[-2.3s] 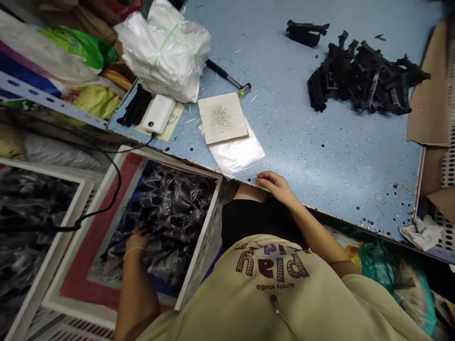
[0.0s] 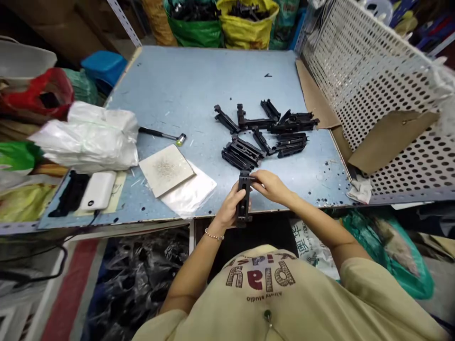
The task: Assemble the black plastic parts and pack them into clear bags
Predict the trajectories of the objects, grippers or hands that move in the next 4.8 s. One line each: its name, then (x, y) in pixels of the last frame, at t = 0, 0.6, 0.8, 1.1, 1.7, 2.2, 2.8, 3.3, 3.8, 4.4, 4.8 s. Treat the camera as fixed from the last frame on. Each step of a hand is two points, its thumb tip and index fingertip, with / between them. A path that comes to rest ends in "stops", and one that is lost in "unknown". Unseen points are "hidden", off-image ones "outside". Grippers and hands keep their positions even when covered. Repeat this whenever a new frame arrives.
black plastic part: (244, 197) (242, 200) (246, 199) (241, 195) (238, 179) stops
black plastic part: hidden hidden hidden (243, 153) (234, 176) (233, 188) (220, 184) (220, 183) (210, 189) (217, 185) (222, 183)
black plastic part: (236, 158) (236, 158) (236, 158) (236, 158) (236, 158) (236, 158) (236, 158) (236, 158) (236, 158) (231, 173) (244, 182)
left hand: (246, 190)/(249, 183) (248, 187)/(250, 192) (247, 186)/(252, 194) (237, 184)/(231, 177) (241, 172)/(241, 169) (237, 175)/(239, 180) (224, 175)/(228, 179) (224, 175)/(227, 178) (213, 179)/(208, 178) (241, 177)/(237, 171) (250, 183)/(248, 178)
right hand: (250, 184)/(247, 181) (252, 213)/(254, 210) (247, 228)/(253, 222) (241, 173)/(243, 169) (244, 180)/(241, 168) (245, 193)/(246, 187) (232, 207)/(240, 208) (231, 206)/(242, 210) (234, 181)/(235, 180) (253, 182)/(247, 181) (251, 165)/(253, 179)

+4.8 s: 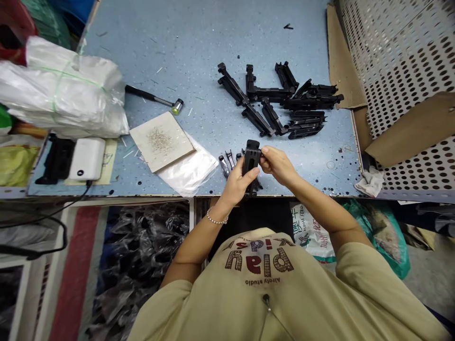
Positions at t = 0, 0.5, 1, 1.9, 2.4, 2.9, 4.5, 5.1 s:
black plastic part: (250, 165) (234, 165) (226, 162) (233, 166) (231, 167) hidden (245, 164) (245, 164)
black plastic part: (257, 120) (257, 120) (257, 120) (257, 120) (257, 120) (257, 120) hidden (236, 163)
black plastic part: (273, 117) (273, 117) (273, 117) (273, 117) (273, 117) (273, 117) (268, 112) (259, 164)
left hand: (259, 167)/(256, 161) (241, 157)/(241, 161) (240, 166)/(238, 158) (234, 152)/(240, 154) (233, 150)/(237, 156) unknown
right hand: (262, 147)/(261, 163) (242, 196)/(246, 193) (241, 185)/(255, 198) (240, 192)/(247, 194) (240, 196)/(245, 190) (259, 126)/(257, 118) (262, 130)/(261, 134) (259, 168)/(258, 179)

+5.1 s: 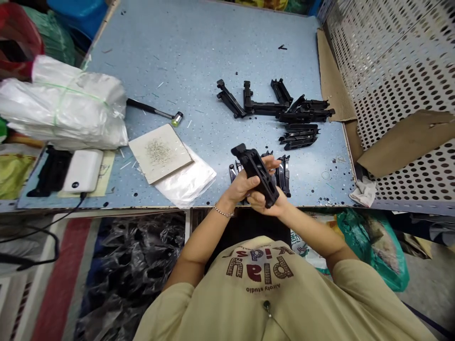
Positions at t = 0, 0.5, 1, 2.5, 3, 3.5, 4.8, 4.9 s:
black plastic part: (256, 175) (257, 171) (254, 173) (247, 178) (227, 185) (208, 191) (196, 197) (190, 188)
left hand: (259, 177)/(270, 163) (261, 184)/(254, 158) (255, 186)/(251, 163) (250, 193)/(243, 173) unknown
right hand: (256, 179)/(255, 190) (269, 168)/(270, 174) (259, 176)/(271, 175) (249, 185)/(261, 182) (235, 194)/(233, 182) (216, 213)/(218, 204) (212, 195)/(208, 205) (208, 193)/(210, 201)

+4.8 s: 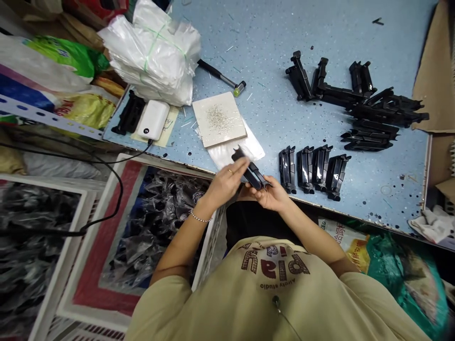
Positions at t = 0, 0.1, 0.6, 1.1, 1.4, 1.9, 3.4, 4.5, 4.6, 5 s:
black plastic part: (306, 170) (306, 170) (306, 170) (306, 170) (306, 170) (306, 170) (306, 170) (306, 170) (306, 170) (290, 143)
black plastic part: (287, 170) (287, 170) (287, 170) (290, 138) (288, 128) (250, 175) hidden hidden hidden hidden
black plastic part: (250, 170) (247, 160) hidden hidden hidden hidden hidden hidden hidden hidden
clear plastic bag: (245, 165) (248, 158) (222, 184) (197, 207) hidden hidden hidden hidden hidden hidden
clear plastic bag: hidden hidden hidden hidden hidden hidden (243, 170) (270, 177) (274, 173) (251, 143)
left hand: (238, 177)/(252, 163) (246, 187)/(261, 173) unknown
right hand: (257, 174)/(252, 182) (256, 170)/(254, 178) (278, 174)/(265, 170) (300, 134)/(290, 121) (297, 137)/(298, 127) (259, 176)/(252, 189) (252, 176)/(244, 156) (279, 159)/(290, 174) (297, 157)/(293, 170) (301, 144)/(295, 136)

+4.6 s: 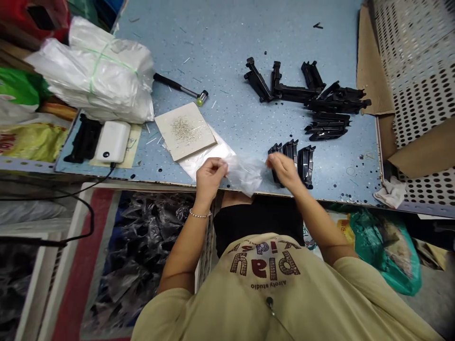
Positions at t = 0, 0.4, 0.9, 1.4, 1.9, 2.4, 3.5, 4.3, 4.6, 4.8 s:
black plastic part: (291, 153) (291, 153) (291, 153) (291, 153) (291, 153) (291, 153) (290, 159) (257, 152) (234, 145) (226, 142)
black plastic part: (276, 159) (260, 142) (262, 155) (266, 169) (263, 171) (266, 161) hidden hidden hidden hidden
clear plastic bag: (247, 174) (219, 150) (241, 162) (262, 156) (260, 161) (263, 156) hidden hidden hidden hidden
left hand: (229, 165)/(224, 168) (207, 153)/(212, 141) (241, 161)/(241, 145) (257, 180)/(271, 163) (244, 160)/(249, 151) (247, 184)/(254, 170) (191, 190)/(193, 185) (213, 163)/(210, 165) (217, 163)/(217, 167) (218, 165)/(215, 166)
right hand: (265, 155)/(266, 168) (272, 142)/(265, 135) (274, 171)/(263, 174) (278, 180)/(273, 182) (275, 181)/(266, 184) (274, 172)/(265, 176) (284, 162)/(283, 153) (265, 166)/(265, 159) (245, 162)/(239, 167) (232, 154)/(226, 161)

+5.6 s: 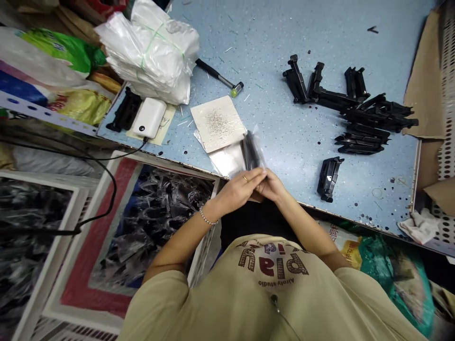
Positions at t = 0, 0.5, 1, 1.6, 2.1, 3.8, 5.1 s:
black plastic part: (328, 178) (328, 178) (312, 172) (273, 146) (266, 148) hidden hidden
black plastic part: (251, 153) (193, 218) hidden hidden hidden hidden hidden
black plastic part: (332, 100) (332, 100) (332, 100) (332, 100) (332, 100) (332, 100) (294, 157)
clear plastic bag: (252, 152) (195, 215) hidden hidden hidden hidden hidden
left hand: (249, 183)/(266, 170) (209, 219)/(214, 208) (214, 186)/(215, 185) (239, 154)/(236, 156) (221, 157)/(228, 160) (166, 207)/(161, 213) unknown
right hand: (256, 168)/(252, 175) (309, 181)/(295, 171) (321, 176)/(321, 164) (276, 163)/(261, 164) (268, 165)/(258, 163) (267, 183)/(261, 179) (316, 144)/(311, 142)

